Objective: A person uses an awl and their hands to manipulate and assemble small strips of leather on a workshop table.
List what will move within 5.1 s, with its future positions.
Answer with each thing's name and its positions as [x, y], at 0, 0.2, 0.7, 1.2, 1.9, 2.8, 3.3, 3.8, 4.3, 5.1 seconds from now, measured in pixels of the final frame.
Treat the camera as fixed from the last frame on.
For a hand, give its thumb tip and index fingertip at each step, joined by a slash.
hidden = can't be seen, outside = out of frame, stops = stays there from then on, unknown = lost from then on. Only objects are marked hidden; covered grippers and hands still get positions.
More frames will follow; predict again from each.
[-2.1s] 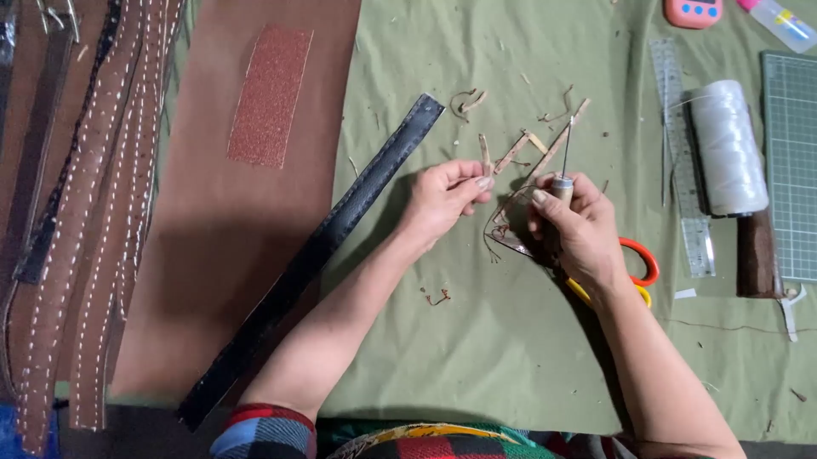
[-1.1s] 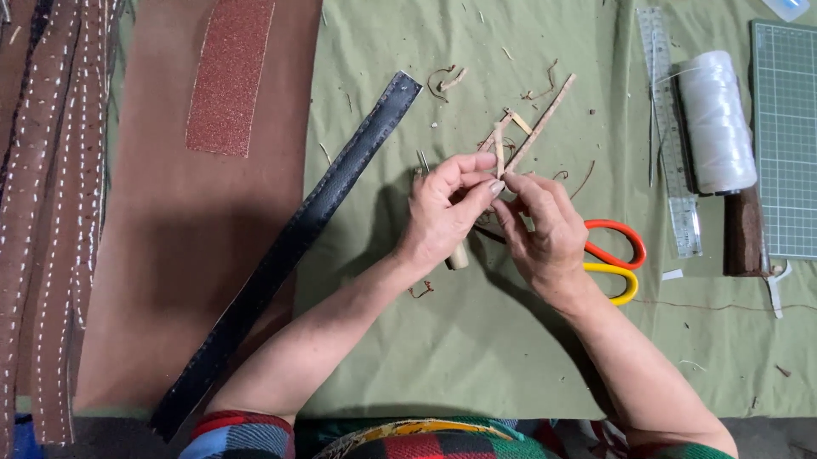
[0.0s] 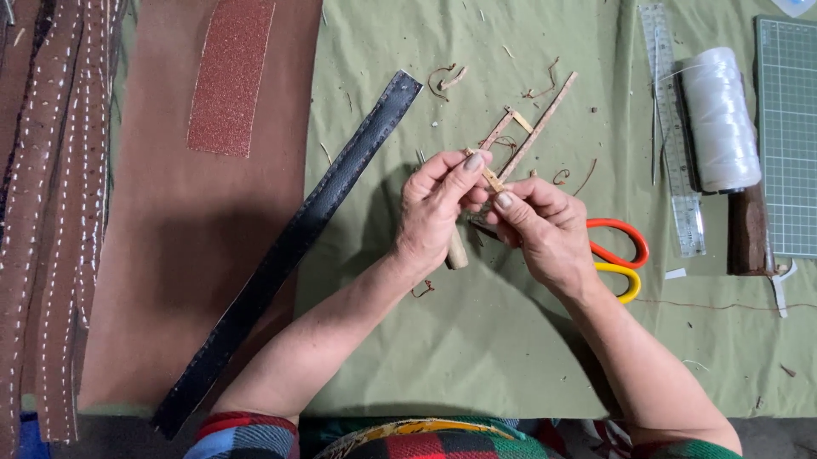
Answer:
wooden-handled awl: [447, 232] [447, 232] [447, 232] [447, 232] [469, 200] [504, 200] [537, 187] [542, 188] [494, 207] [487, 207]
thin tan leather strip: [488, 175] [486, 177] [490, 167] [386, 101] [406, 102] [457, 133] [488, 184] [495, 190] [468, 155] [473, 151]
left hand: [478, 158]/[484, 157] [473, 156]/[475, 149] [501, 180]/[495, 185] [400, 116]/[402, 109] [413, 118]/[414, 108] [459, 155]/[450, 125] [502, 192]/[499, 180] [497, 193]/[504, 175] [466, 156]/[467, 136] [471, 159]/[474, 139]
right hand: [499, 195]/[494, 198] [495, 200]/[488, 201] [500, 196]/[494, 196] [586, 159]/[585, 149] [477, 217]/[483, 174] [507, 196]/[502, 162] [515, 191]/[526, 171] [509, 190]/[529, 170] [497, 206]/[489, 168] [496, 207]/[482, 168]

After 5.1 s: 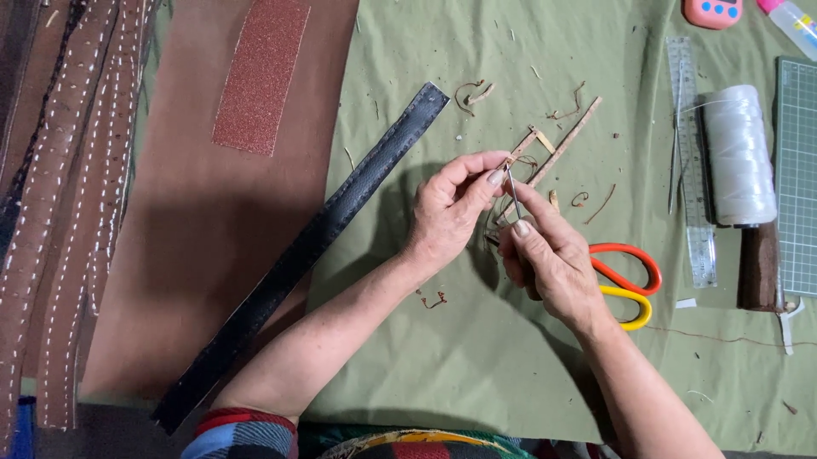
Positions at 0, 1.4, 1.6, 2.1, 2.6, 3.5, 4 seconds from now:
wooden-handled awl: [521, 226] [521, 222] [523, 240] [513, 235] [517, 236] [509, 238] [638, 180]
thin tan leather strip: [500, 167] [488, 182] hidden hidden hidden hidden [618, 102]
left hand: [498, 174]/[502, 155] [491, 187]/[493, 177] [493, 192]/[497, 182] [487, 195]/[490, 187] [485, 186]/[488, 182] [476, 189]/[480, 181] [491, 177]/[488, 167]
right hand: [521, 225]/[507, 184] [512, 236]/[512, 199] [528, 240]/[502, 211] [501, 247]/[499, 206] [499, 251]/[500, 212] [508, 246]/[501, 231] [610, 184]/[618, 161]

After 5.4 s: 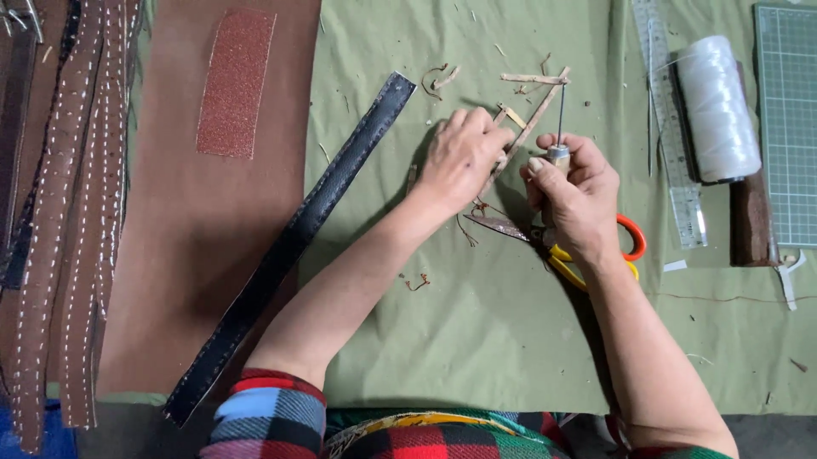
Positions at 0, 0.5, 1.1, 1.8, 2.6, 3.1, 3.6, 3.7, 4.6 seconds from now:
wooden-handled awl: [558, 156] [557, 153] [544, 154] [528, 191] [502, 193] [494, 206] [497, 211] [492, 212] [486, 210]
thin tan leather strip: [534, 79] [531, 78] [517, 82] [499, 109] [461, 127] [448, 156] [444, 155] [438, 157] hidden
thin brown thread: [462, 219] [459, 198] [456, 171] [474, 205] [434, 137] [443, 157] [455, 178] [455, 181] hidden
left hand: [499, 141]/[506, 144] [463, 165]/[461, 163] [446, 201]/[433, 204] [464, 211]/[469, 201] [397, 101]/[395, 87] [427, 116]/[444, 101] [448, 162]/[460, 144] [452, 161]/[458, 147] [456, 163]/[459, 160]
right hand: [533, 162]/[543, 141] [530, 162]/[542, 141] [519, 165]/[531, 145] [496, 208]/[504, 180] [502, 200]/[489, 167] [501, 215]/[470, 197] [508, 219]/[478, 211] [499, 224]/[475, 211] [489, 219]/[480, 206]

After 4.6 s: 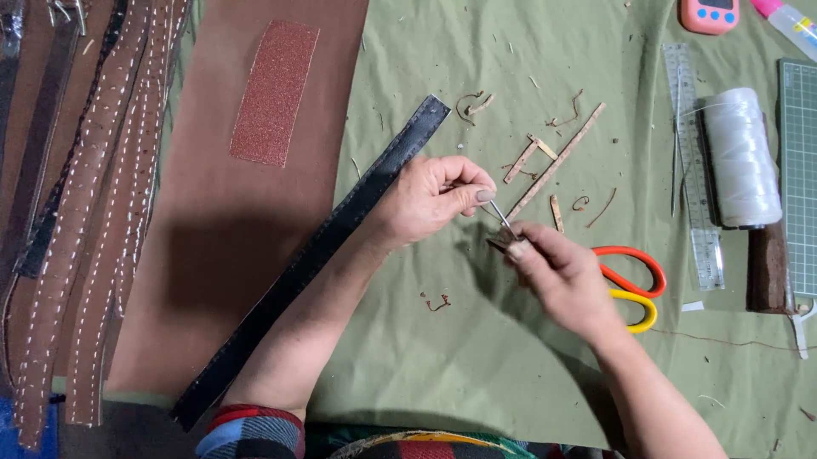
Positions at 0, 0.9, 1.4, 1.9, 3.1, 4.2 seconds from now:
wooden-handled awl: [513, 238] [522, 235] [519, 226] [526, 225] [514, 228] [511, 237]
thin tan leather strip: hidden [479, 178] [464, 168] hidden hidden hidden
left hand: [489, 191]/[491, 188] [497, 186]/[497, 164] [478, 163]/[483, 161] [477, 161]/[486, 158] [477, 180]/[478, 171] [472, 184]/[476, 177]
right hand: [515, 247]/[507, 234] [534, 239]/[506, 222] [542, 232]/[508, 236] [548, 229]/[517, 232] [509, 248]/[521, 212] [532, 241]/[508, 224]

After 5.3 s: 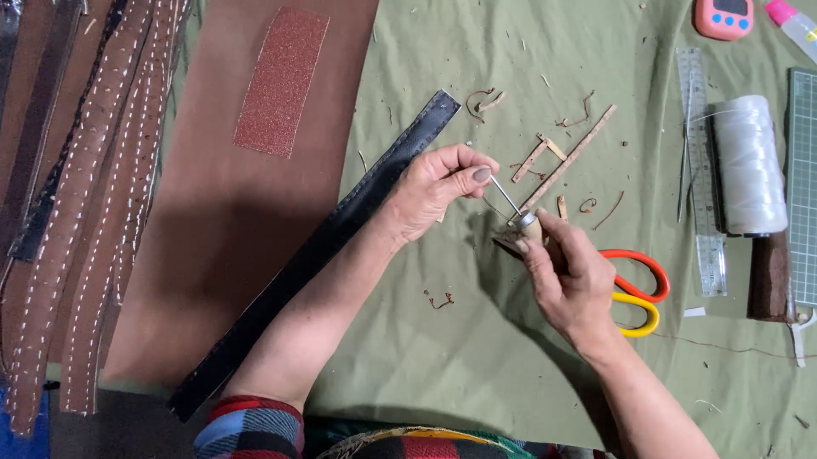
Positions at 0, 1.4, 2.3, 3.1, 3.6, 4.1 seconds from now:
thin tan leather strip: hidden hidden [475, 174] [470, 175] [470, 181] [472, 194]
left hand: [489, 168]/[492, 161] [485, 180]/[490, 174] [472, 149]/[483, 137] [491, 175]/[498, 159] [472, 147]/[500, 160] [488, 173]/[495, 161]
right hand: [523, 242]/[539, 212] [545, 238]/[524, 241] [563, 223]/[537, 233] [523, 237]/[545, 207] [547, 232]/[530, 221] [534, 243]/[539, 213]

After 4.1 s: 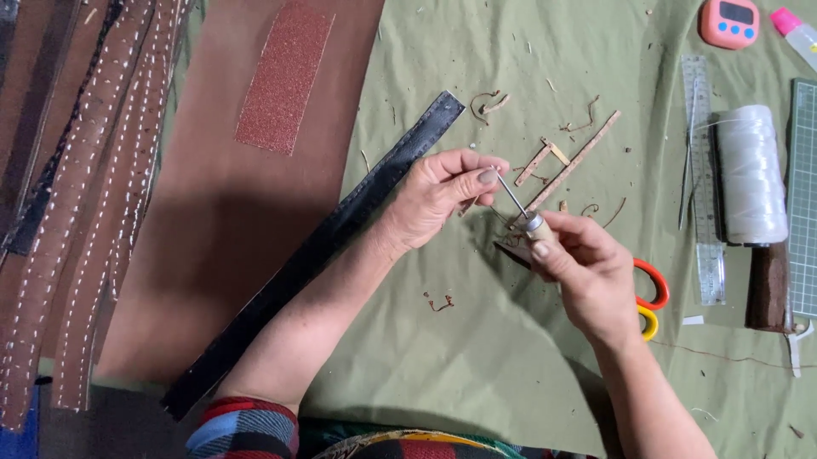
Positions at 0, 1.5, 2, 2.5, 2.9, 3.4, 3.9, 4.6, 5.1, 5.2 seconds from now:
wooden-handled awl: [532, 223] [531, 227] [541, 224] [571, 212] [580, 225] [615, 210] [619, 212] [548, 241] [543, 245] [542, 244]
thin tan leather strip: [476, 195] [462, 200] [477, 197] [533, 156] [576, 152] [618, 132] [621, 132] [496, 188] [486, 205] [484, 205]
thin brown thread: [495, 212] [493, 209] [491, 208] [493, 191] [495, 177] [497, 184] [506, 186] [483, 212] [485, 220] [484, 219]
left hand: [493, 175]/[500, 163] [486, 177]/[494, 170] [465, 159]/[484, 116] [468, 144]/[493, 113] [516, 222]/[538, 165] [551, 247]/[549, 217] [549, 247]/[538, 223] [488, 153]/[489, 137] [498, 171]/[503, 155] [499, 175]/[504, 159]
right hand: [537, 246]/[543, 216] [556, 235]/[539, 234] [569, 232]/[548, 236] [554, 238]/[557, 220] [524, 239]/[553, 235] [547, 231]/[574, 228] [551, 230]/[581, 231] [549, 255]/[520, 253] [557, 258]/[516, 264] [556, 259]/[515, 263]

